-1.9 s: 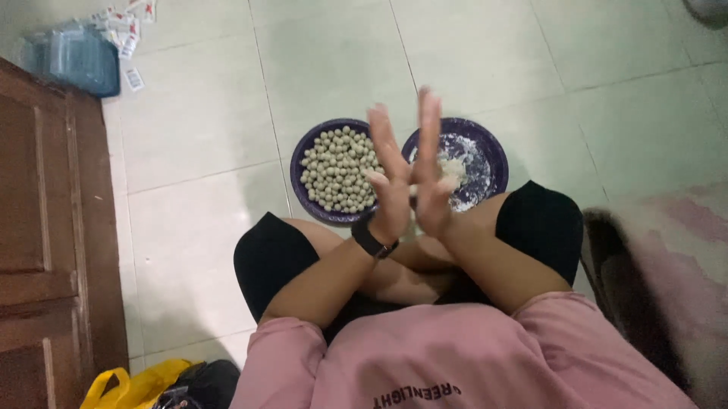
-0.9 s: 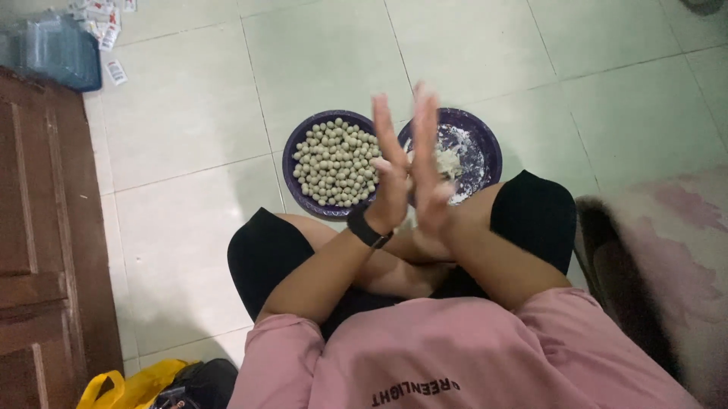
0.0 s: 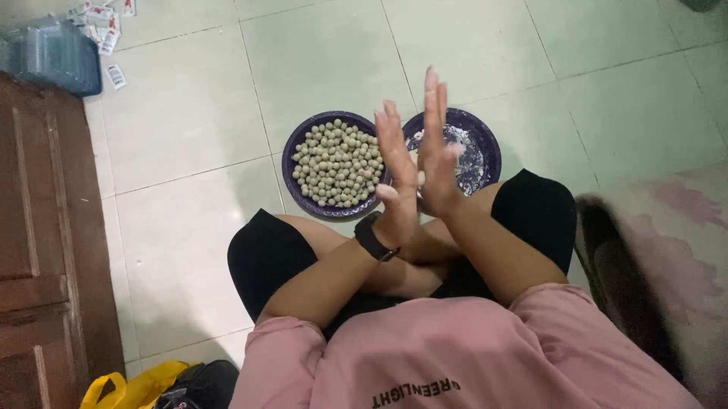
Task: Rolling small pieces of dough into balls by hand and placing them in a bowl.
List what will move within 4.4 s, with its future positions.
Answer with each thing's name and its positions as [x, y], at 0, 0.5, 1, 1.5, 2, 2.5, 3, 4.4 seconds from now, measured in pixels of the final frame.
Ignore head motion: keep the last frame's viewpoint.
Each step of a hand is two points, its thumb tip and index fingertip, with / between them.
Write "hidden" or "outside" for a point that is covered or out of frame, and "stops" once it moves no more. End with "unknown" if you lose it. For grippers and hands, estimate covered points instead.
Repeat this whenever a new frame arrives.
small pale dough ball: [420, 178] [399, 185] [415, 175] [404, 184] [401, 185] [401, 168] [361, 141] hidden
left hand: [375, 189]/[371, 110] [357, 173]/[356, 103] [376, 174]/[378, 104] [360, 176]/[365, 104] [363, 169]/[366, 102] [365, 160]/[367, 101] [305, 119]/[324, 78] [329, 105]/[324, 104]
right hand: [446, 181]/[420, 102] [434, 188]/[402, 115] [438, 188]/[404, 105] [438, 162]/[419, 93] [435, 173]/[409, 95] [421, 162]/[395, 93] [370, 108]/[355, 73] [380, 98]/[382, 96]

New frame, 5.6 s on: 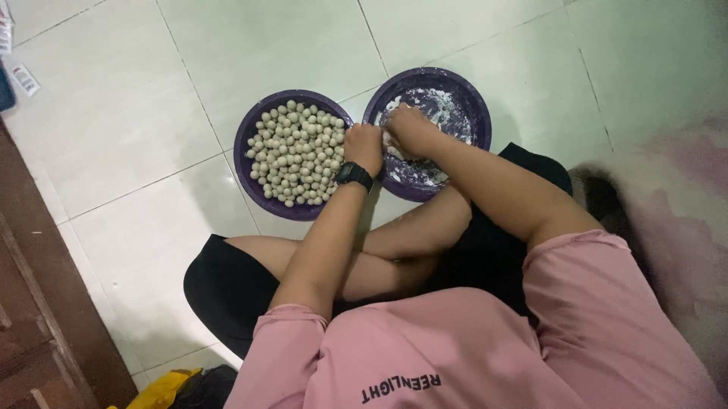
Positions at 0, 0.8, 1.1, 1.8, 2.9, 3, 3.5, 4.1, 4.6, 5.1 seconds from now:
small pale dough piece: hidden hidden hidden [383, 143] [349, 106] [341, 102] [343, 109] [354, 117] [344, 126] hidden
left hand: [371, 139]/[373, 142] [375, 148]/[376, 151] [374, 147]/[375, 153] [377, 145]/[376, 144] [346, 113]/[334, 101] [334, 112]/[328, 98] [336, 117]/[329, 104] [338, 122]/[320, 92] [335, 125]/[333, 113] [298, 120]/[322, 96]
right hand: [394, 139]/[396, 132] [393, 147]/[394, 146] [393, 145]/[393, 142] [392, 144]/[397, 148] [361, 101]/[356, 98] [350, 97]/[351, 93] [347, 110]/[348, 112] [356, 117]/[354, 98] [349, 137]/[334, 108] [318, 173]/[315, 165]

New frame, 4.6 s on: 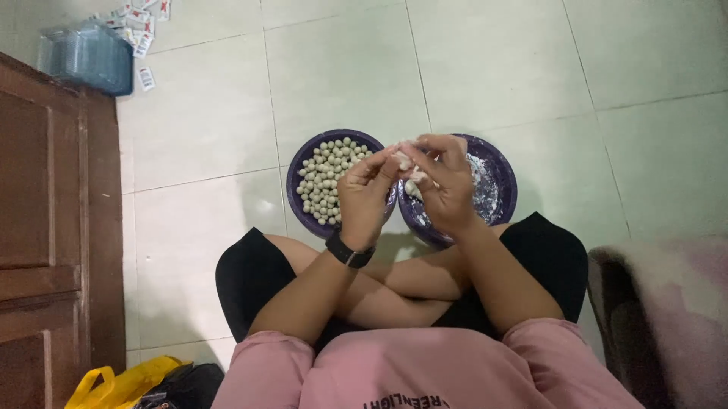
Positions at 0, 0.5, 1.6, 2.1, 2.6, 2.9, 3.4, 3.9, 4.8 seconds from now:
small pale dough piece: [404, 162] hidden hidden [406, 215] [398, 219] [393, 221] [401, 224] [400, 221] [391, 223]
left hand: [394, 160]/[394, 149] [364, 149]/[389, 132] [361, 190]/[352, 145] [364, 204]/[363, 147] [359, 203]/[356, 140] [372, 190]/[354, 137] [368, 212]/[369, 144] [363, 212]/[361, 146] [363, 197]/[359, 130]
right hand: [409, 172]/[400, 145] [371, 198]/[371, 191] [413, 209]/[396, 144] [427, 202]/[414, 129] [429, 198]/[413, 121] [435, 206]/[417, 127] [439, 223]/[411, 135] [429, 204]/[405, 139] [429, 221]/[408, 149]

